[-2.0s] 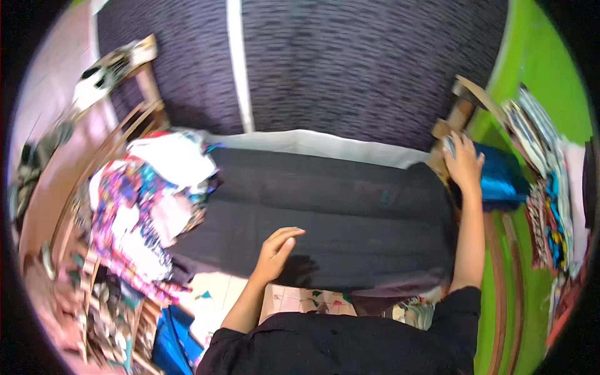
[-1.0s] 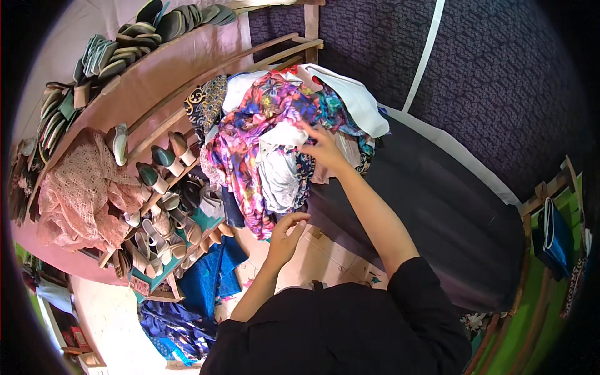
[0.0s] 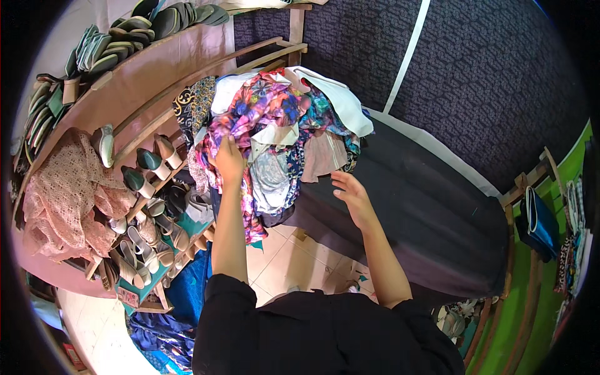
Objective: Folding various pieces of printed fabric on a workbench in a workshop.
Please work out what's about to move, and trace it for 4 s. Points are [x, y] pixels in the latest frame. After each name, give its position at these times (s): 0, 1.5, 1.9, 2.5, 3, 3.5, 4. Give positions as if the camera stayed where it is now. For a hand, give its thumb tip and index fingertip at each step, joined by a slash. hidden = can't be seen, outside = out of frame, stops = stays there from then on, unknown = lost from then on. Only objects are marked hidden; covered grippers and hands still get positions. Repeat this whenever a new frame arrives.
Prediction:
red cartoon-print fabric with white backing: [277, 71] [282, 64] [290, 74] [347, 142] [360, 177] [360, 250] [342, 290]
pink and purple floral fabric: [246, 127] [242, 146] [240, 153] [244, 130] [245, 138] stops
left hand: [232, 138]/[233, 137] [287, 107]/[284, 102] [284, 105]/[270, 85] [285, 110]/[278, 98] [367, 246]/[364, 221] [370, 302]/[365, 291] [325, 330]/[321, 323]
right hand: [336, 194]/[333, 174] [297, 73]/[302, 59] [310, 92]/[309, 86] [403, 199]/[404, 190] [381, 249]/[387, 241] [385, 314]/[386, 308] [348, 358]/[351, 338]

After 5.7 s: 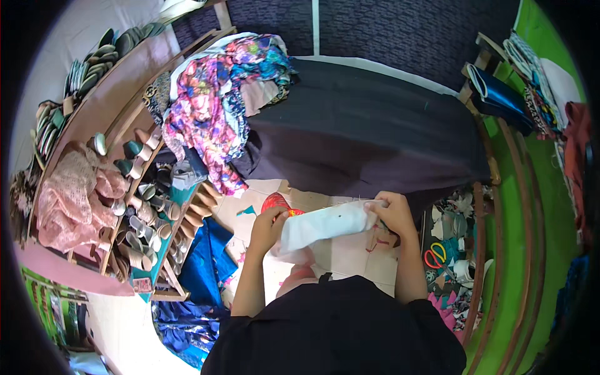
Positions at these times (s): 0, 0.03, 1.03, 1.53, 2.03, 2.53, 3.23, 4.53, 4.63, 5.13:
red cartoon-print fabric with white backing: [319, 225] [321, 224] [368, 228] [366, 207] [363, 196] [403, 188] [334, 224] [356, 212] [359, 213] [330, 214]
left hand: [285, 214]/[285, 212] [289, 215]/[288, 212] [310, 231]/[308, 229] [343, 218]/[350, 211] [328, 225]/[322, 212] [288, 209]/[285, 208] [279, 198]/[283, 200] [320, 200]/[323, 193] [327, 201]/[325, 191] [323, 189]/[322, 179]
right hand: [368, 209]/[374, 208] [371, 207]/[378, 206] [413, 165]/[420, 179] [357, 220]/[359, 188] [394, 169]/[399, 167] [490, 168]/[489, 174] [395, 193]/[392, 185] [327, 184]/[331, 182] [323, 180]/[327, 178] [338, 166]/[339, 172]

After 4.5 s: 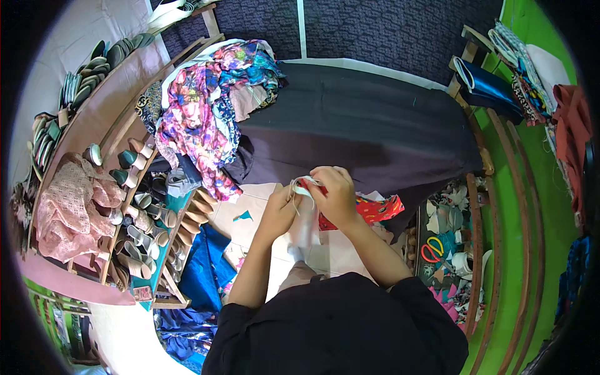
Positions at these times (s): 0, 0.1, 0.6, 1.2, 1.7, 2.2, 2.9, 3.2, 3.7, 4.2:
red cartoon-print fabric with white backing: [342, 208] [345, 209] [317, 212] [303, 203] [284, 193] [330, 229] [267, 201] [294, 213] [300, 209] [336, 219]
left hand: [306, 199]/[308, 193] [312, 199]/[310, 190] [308, 189]/[306, 179] [269, 152]/[274, 148] [194, 134]/[185, 130] [329, 209]/[332, 186] [215, 168]/[209, 146] [228, 219]/[228, 207] [175, 216]/[179, 212] [291, 179]/[290, 173]
right hand: [311, 183]/[315, 180] [307, 180]/[311, 177] [321, 165]/[322, 171] [318, 212]/[315, 196] [357, 189]/[352, 185] [332, 191]/[337, 176] [341, 202]/[338, 197] [385, 191]/[385, 186] [439, 205]/[444, 201] [378, 180]/[365, 153]

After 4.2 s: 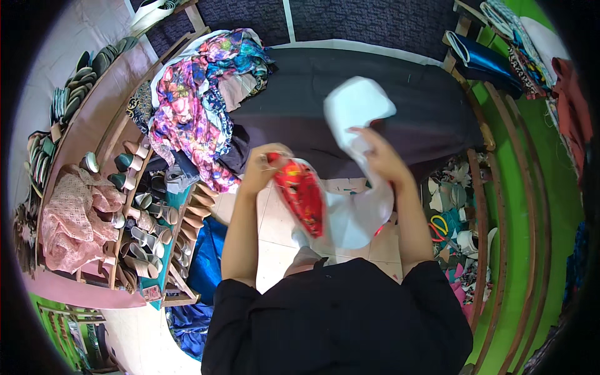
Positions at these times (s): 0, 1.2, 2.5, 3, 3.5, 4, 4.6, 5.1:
red cartoon-print fabric with white backing: [333, 202] [279, 161] [331, 196] [354, 169] [350, 87] [352, 67] [361, 73] [374, 87]
left hand: [283, 164]/[282, 157] [230, 117]/[227, 112] [269, 181]/[269, 182] [275, 148]/[275, 150] [273, 49]/[270, 53] [366, 30]/[368, 26] [345, 15]/[346, 22] [374, 14]/[373, 15]
right hand: [373, 158]/[358, 132] [329, 207]/[328, 189] [394, 173]/[394, 168] [446, 140]/[444, 137] [427, 32]/[428, 30] [377, 27]/[377, 23] [423, 101]/[414, 106] [437, 157]/[435, 155]

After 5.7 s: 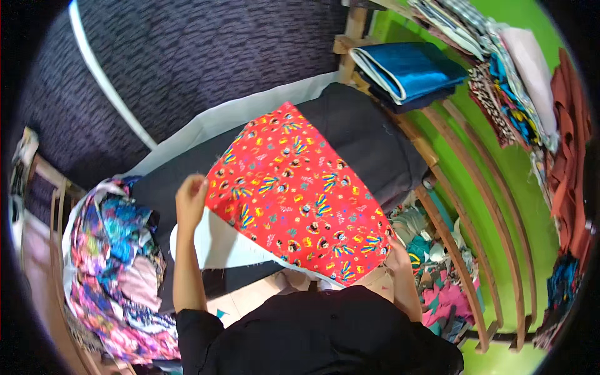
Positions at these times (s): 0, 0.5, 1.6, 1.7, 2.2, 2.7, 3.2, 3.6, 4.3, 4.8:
red cartoon-print fabric with white backing: [295, 197] [290, 206] [268, 222] [261, 221] [226, 216] [220, 225] [239, 221] [237, 221] [248, 243] [248, 247]
left hand: [210, 184]/[209, 184] [313, 264]/[313, 263] [225, 277]/[224, 273] [223, 276]/[221, 272] [196, 286]/[198, 284] [186, 275]/[176, 273] [190, 240]/[176, 247] [187, 238]/[173, 240] [158, 241]/[164, 236] [171, 270]/[156, 270]
right hand: [389, 238]/[380, 231] [372, 242]/[363, 238] [208, 192]/[197, 182] [208, 193]/[197, 183] [184, 132]/[183, 127] [176, 172]/[172, 157] [308, 192]/[323, 180] [306, 198]/[300, 189] [336, 195]/[327, 180] [305, 279]/[299, 270]

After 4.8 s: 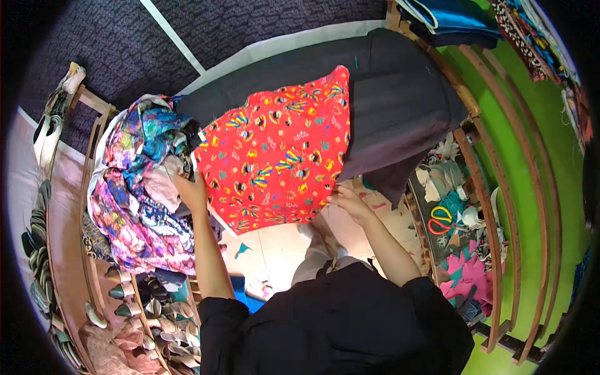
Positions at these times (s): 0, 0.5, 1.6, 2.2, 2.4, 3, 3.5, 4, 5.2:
red cartoon-print fabric with white backing: [277, 155] [282, 169] [289, 163] [285, 153] [286, 152] [284, 141] [284, 143] [260, 161] [277, 243]
left hand: [197, 171]/[183, 172] [299, 244]/[294, 228] [275, 235]/[282, 227] [216, 153]/[206, 150] [218, 140]/[208, 139] [222, 139]/[204, 150] [205, 154]/[208, 158] [166, 221]/[168, 216] [246, 238]/[243, 234]
right hand: [328, 198]/[324, 190] [329, 219]/[320, 195] [351, 216]/[348, 208] unknown

